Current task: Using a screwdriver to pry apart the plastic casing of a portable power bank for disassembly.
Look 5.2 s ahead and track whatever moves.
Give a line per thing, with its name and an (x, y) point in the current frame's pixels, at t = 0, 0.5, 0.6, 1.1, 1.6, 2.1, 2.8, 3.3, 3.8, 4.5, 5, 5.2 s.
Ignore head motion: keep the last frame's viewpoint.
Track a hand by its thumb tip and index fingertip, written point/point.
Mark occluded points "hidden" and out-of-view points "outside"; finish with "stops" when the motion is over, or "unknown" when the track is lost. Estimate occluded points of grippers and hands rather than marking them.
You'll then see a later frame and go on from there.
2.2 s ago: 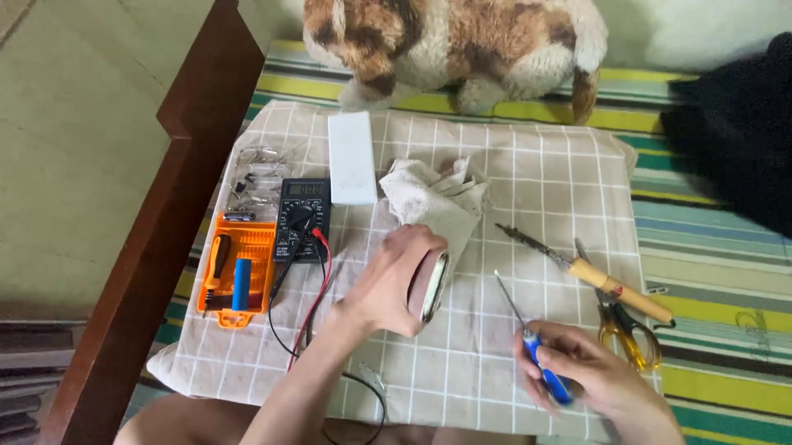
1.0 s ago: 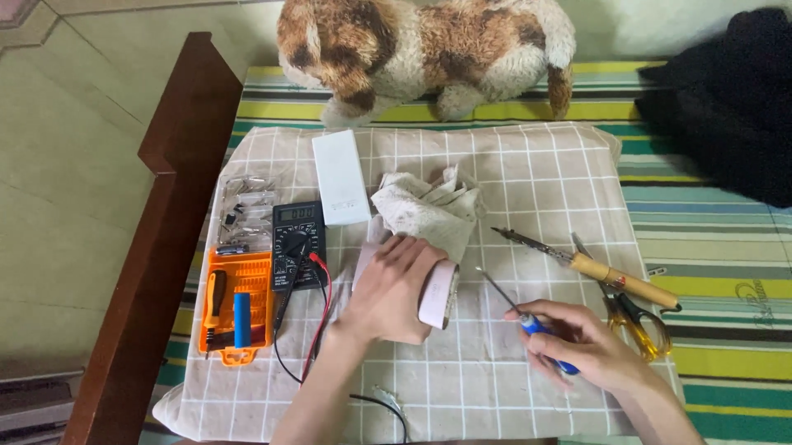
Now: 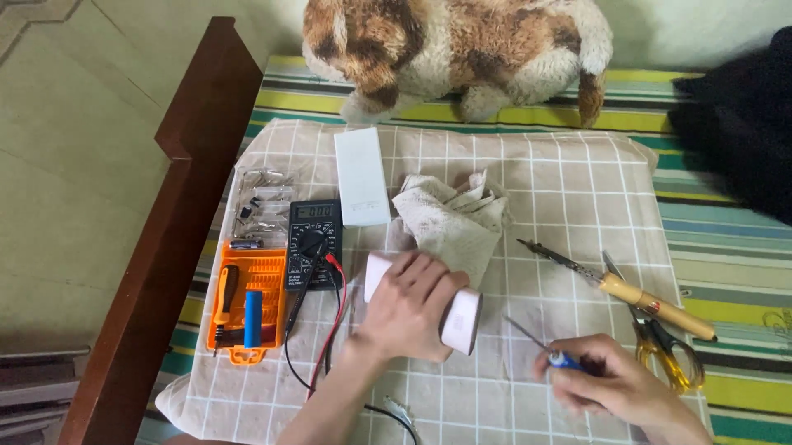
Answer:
blue-handled screwdriver: (556, 356) (546, 351) (539, 356) (552, 359) (551, 342) (542, 353) (540, 341) (554, 346) (556, 348) (560, 338) (562, 322) (563, 324)
left hand: (463, 316)/(464, 284) (455, 335)/(445, 283) (459, 333)/(442, 282) (462, 324)/(462, 281) (481, 314)/(478, 283) (463, 317)/(465, 272) (465, 316)/(468, 274) (466, 316)/(474, 283) (453, 339)/(473, 290) (435, 334)/(467, 288) (440, 329)/(468, 289) (445, 329)/(470, 287)
right hand: (553, 379)/(534, 378) (546, 363)/(518, 349) (547, 367)/(520, 352) (560, 353)/(511, 363) (561, 355)/(521, 344) (546, 370)/(519, 347) (549, 357)/(522, 350) (566, 368)/(539, 355) (573, 354)/(547, 378) (573, 360)/(568, 375) (566, 338)/(579, 323) (562, 334)/(574, 314)

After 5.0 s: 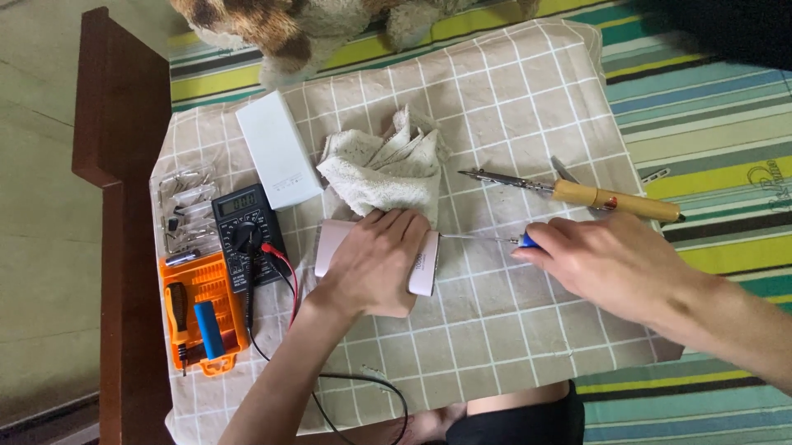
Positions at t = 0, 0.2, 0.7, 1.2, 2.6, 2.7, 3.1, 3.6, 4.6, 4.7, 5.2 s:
pink power bank: (377, 257) (376, 257) (377, 255) (378, 254) (399, 266) (398, 266) (398, 266) (386, 271) (381, 274) stops
blue-handled screwdriver: (520, 241) (516, 245) (521, 242) (563, 233) (517, 267) (517, 265) (517, 263) (531, 270) (523, 281) (520, 276) (521, 260)
left hand: (402, 282)/(418, 235) (406, 281)/(419, 233) (408, 279)/(420, 235) (407, 281)/(427, 227) (398, 309)/(420, 244) (397, 307)/(419, 248) (397, 307)/(417, 249) (404, 303)/(425, 253) (412, 309)/(423, 259) (411, 309)/(422, 256) (414, 305)/(424, 250)
right hand: (526, 256)/(538, 237) (519, 254)/(524, 231) (549, 265)/(531, 239) (556, 275)/(571, 280) (524, 266)/(542, 315) (523, 265)/(540, 315) (523, 265)/(535, 310) (539, 256)/(522, 298) (535, 287)/(568, 318) (546, 286)/(561, 313) (526, 280)/(555, 250)

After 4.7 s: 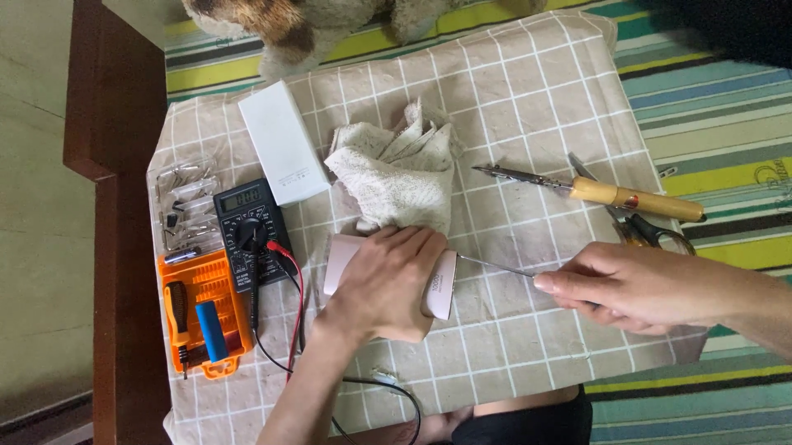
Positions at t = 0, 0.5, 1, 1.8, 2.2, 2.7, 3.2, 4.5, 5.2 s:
pink power bank: (391, 274) (388, 273) (391, 277) (414, 338) (457, 380) (466, 438) outside outside outside
blue-handled screwdriver: (536, 278) (538, 262) (546, 274) (627, 339) (682, 317) outside hidden hidden hidden
left hand: (423, 311)/(435, 257) (426, 307)/(437, 250) (424, 314)/(445, 253) (438, 374)/(454, 313) (498, 391)/(501, 323) outside/(510, 413) outside/(527, 442) outside outside
right hand: (563, 288)/(579, 317) (543, 282)/(573, 251) (566, 299)/(544, 274) (646, 355)/(614, 325) (706, 323)/(716, 297) outside unknown

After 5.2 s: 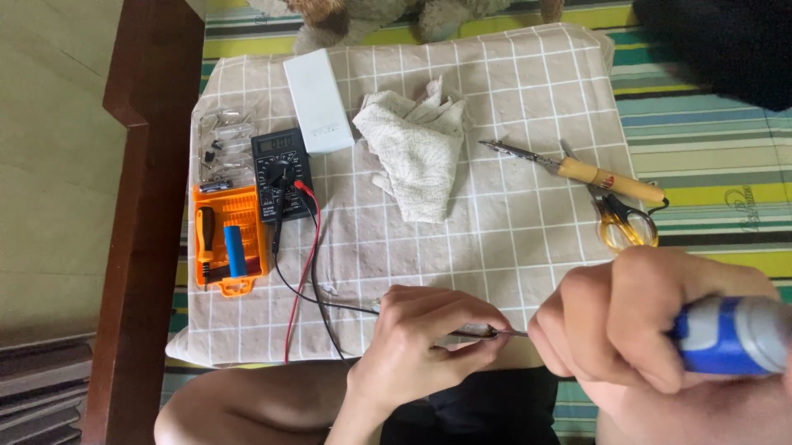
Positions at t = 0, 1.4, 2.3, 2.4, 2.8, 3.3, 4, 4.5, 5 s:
pink power bank: (468, 334) (457, 328) (458, 291) (457, 307) (456, 306) (459, 300) (460, 316) (463, 315) (462, 308)
blue-handled screwdriver: (695, 335) (666, 420) (651, 436) (631, 373) (629, 350) (563, 342) hidden hidden (560, 357)
left hand: (508, 329)/(504, 331) (522, 352)/(495, 322) (521, 289)/(503, 291) (509, 303)/(493, 315) (508, 292)/(497, 304) (523, 301)/(498, 290) (495, 292)/(433, 286) (498, 295)/(431, 283) (503, 288)/(432, 277)
right hand: (770, 310)/(666, 379) (736, 420)/outside (702, 390)/outside (744, 325)/(612, 358) (745, 320)/(637, 323) (597, 338)/(581, 287) unknown

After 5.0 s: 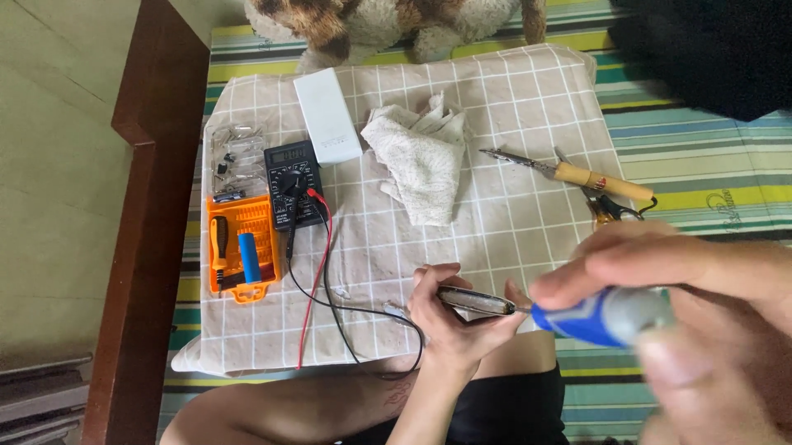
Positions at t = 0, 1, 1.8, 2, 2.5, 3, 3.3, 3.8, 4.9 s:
pink power bank: (474, 302) (466, 308) (449, 260) (449, 263) (448, 273) (450, 271) (450, 271) (456, 268) (458, 277)
blue-handled screwdriver: (579, 316) (634, 306) (547, 297) (591, 218) (535, 205) (544, 205) (542, 205) (560, 217) (551, 234)
left hand: (511, 282)/(445, 273) (504, 286)/(448, 286) (500, 270)/(431, 243) (485, 247)/(426, 242) (482, 255)/(424, 243) (488, 254)/(423, 244) (483, 256)/(423, 243) (488, 252)/(427, 239) (490, 260)/(430, 249)
right hand: (680, 340)/(599, 273) (698, 284)/(680, 346) (541, 319)/(517, 307) (585, 205)/(556, 263) (583, 142)/(553, 244) (606, 147)/(556, 241) (607, 170)/(554, 205) (610, 194)/(560, 199) (609, 236)/(538, 216)

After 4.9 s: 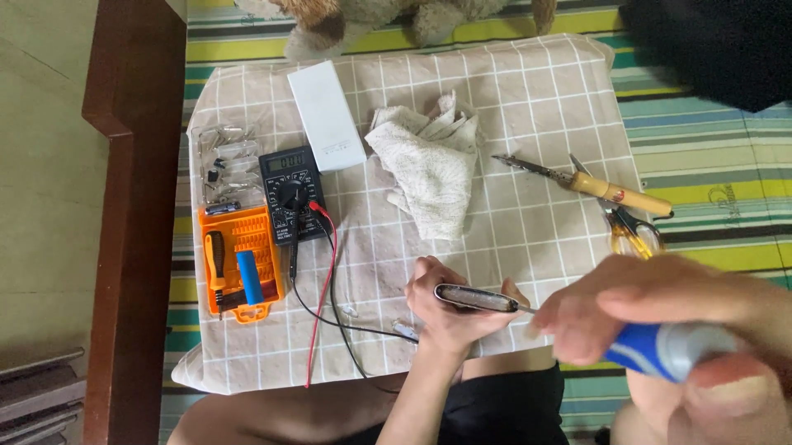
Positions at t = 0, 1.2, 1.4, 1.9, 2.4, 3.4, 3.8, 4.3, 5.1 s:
pink power bank: (475, 299) (482, 273) (482, 264) (482, 268) (481, 280) (478, 289) (478, 289) (477, 295) (475, 296)
blue-handled screwdriver: (634, 345) (619, 259) (619, 228) (597, 229) (640, 272) (646, 352) (615, 323) (588, 328) (623, 361)
left hand: (508, 281)/(445, 270) (520, 278)/(458, 255) (519, 274)/(454, 243) (524, 276)/(453, 246) (516, 272)/(452, 254) (509, 276)/(450, 270) (509, 277)/(448, 268) stops
right hand: (717, 372)/(611, 313) (738, 186)/(669, 263) (719, 147)/(657, 195) (676, 158)/(614, 161) (723, 195)/(671, 279) (694, 397)/(642, 346) (702, 349)/(639, 349) (741, 362)/(668, 363) (630, 383)/(573, 310)

